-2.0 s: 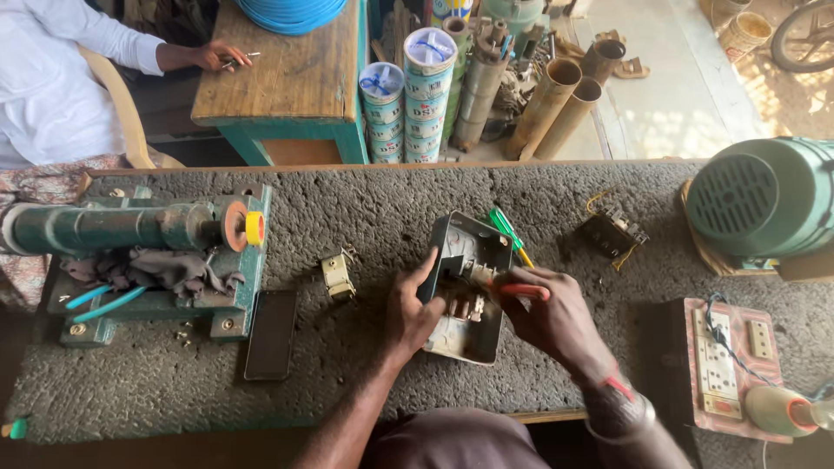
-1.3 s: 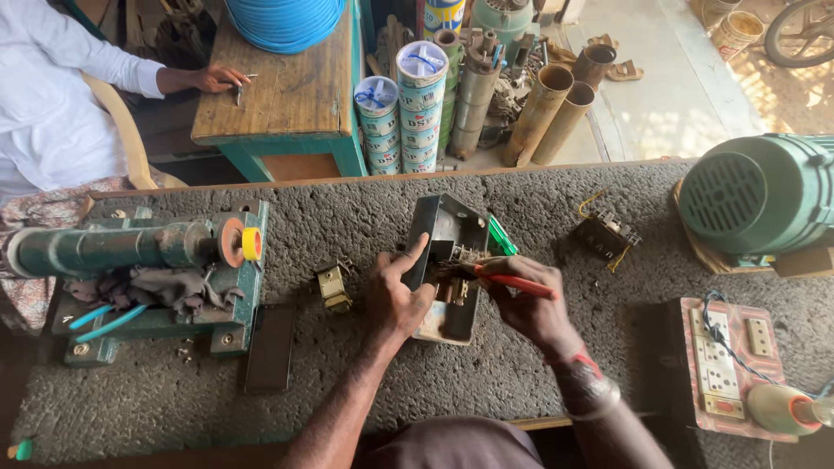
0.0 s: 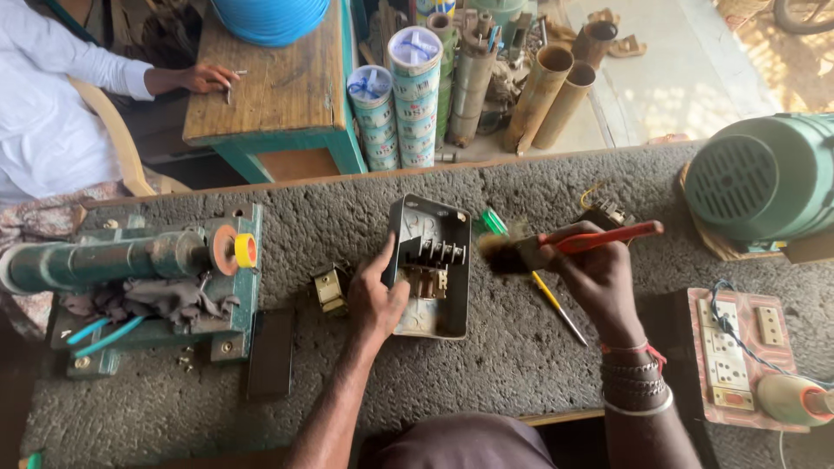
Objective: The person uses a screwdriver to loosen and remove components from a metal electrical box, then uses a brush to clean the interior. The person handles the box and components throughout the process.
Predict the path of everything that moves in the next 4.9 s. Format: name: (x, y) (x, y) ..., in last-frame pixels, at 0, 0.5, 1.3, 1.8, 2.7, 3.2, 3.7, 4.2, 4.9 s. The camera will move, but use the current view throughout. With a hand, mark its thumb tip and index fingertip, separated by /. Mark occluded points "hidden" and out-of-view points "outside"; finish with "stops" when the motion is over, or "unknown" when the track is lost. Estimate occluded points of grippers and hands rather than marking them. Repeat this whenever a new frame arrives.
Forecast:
open metal electrical box: (429, 267) (426, 235) (425, 200) (437, 214) (442, 231) (433, 237) (423, 235) (418, 259) (410, 281)
red-handled paintbrush: (563, 244) (549, 234) (518, 252) (498, 289) (500, 304) (470, 310) (511, 302) (503, 290) (503, 290)
left hand: (399, 285)/(389, 231) (399, 278)/(386, 226) (400, 244)/(362, 193) (401, 255)/(371, 205) (401, 254)/(380, 215) (418, 258)/(387, 213) (410, 254)/(390, 224) (405, 266)/(384, 250) (414, 300)/(382, 269)
right hand: (544, 254)/(545, 241) (526, 225)/(537, 215) (492, 248)/(492, 236) (480, 292)/(476, 272) (496, 289)/(471, 283) (463, 320)/(458, 301) (507, 325)/(502, 301) (490, 342)/(475, 332) (600, 268)/(595, 260)

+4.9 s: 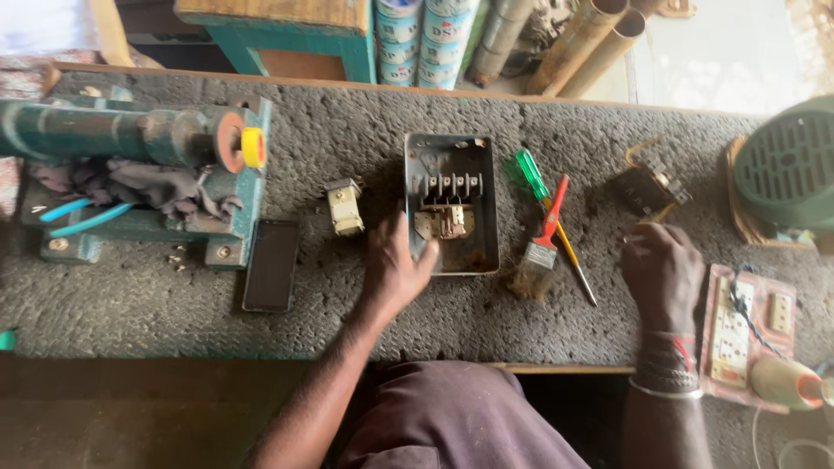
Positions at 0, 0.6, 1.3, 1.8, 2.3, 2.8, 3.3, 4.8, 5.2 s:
open metal electrical box: (451, 205) (451, 205) (451, 205) (451, 205) (451, 205) (451, 205) (451, 205) (451, 205) (460, 223)
red-handled paintbrush: (546, 238) (546, 238) (546, 238) (546, 238) (546, 238) (553, 249) (603, 245) (650, 289) (650, 289)
cream-grey contact block with prongs: (345, 208) (345, 208) (374, 251) (385, 272) (385, 274) (393, 275) (376, 247) (345, 237) (345, 237)
left hand: (435, 242)/(405, 204) (349, 245)/(309, 218) (365, 266)/(348, 248) (395, 278)/(366, 265) (392, 276)/(367, 270) (393, 273)/(378, 273) (364, 258)/(368, 238) (411, 260)/(387, 229) (461, 245)/(437, 196)
right hand: (637, 235)/(634, 227) (498, 273)/(509, 245) (501, 291)/(515, 261) (504, 284)/(520, 257) (546, 260)/(561, 239) (544, 263)/(560, 227) (583, 269)/(582, 260) (549, 239)/(566, 215) (580, 245)/(589, 225)

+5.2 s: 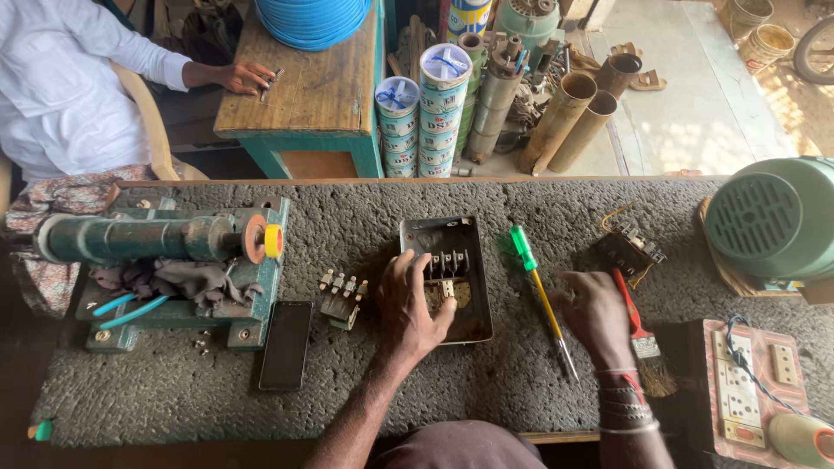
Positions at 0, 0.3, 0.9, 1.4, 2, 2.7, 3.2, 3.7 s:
red-handled paintbrush: (640, 334) (626, 309) (498, 304) (483, 324) (480, 318) (477, 309) (470, 309) (496, 318)
left hand: (450, 300)/(423, 257) (449, 327)/(395, 293) (411, 325)/(396, 306) stops
right hand: (567, 295)/(573, 276) (617, 306)/(647, 291) (496, 312)/(507, 305) (471, 318)/(466, 303) (475, 337)/(469, 321) (475, 327)/(473, 318) (461, 321)/(461, 311) (494, 334)/(485, 319)

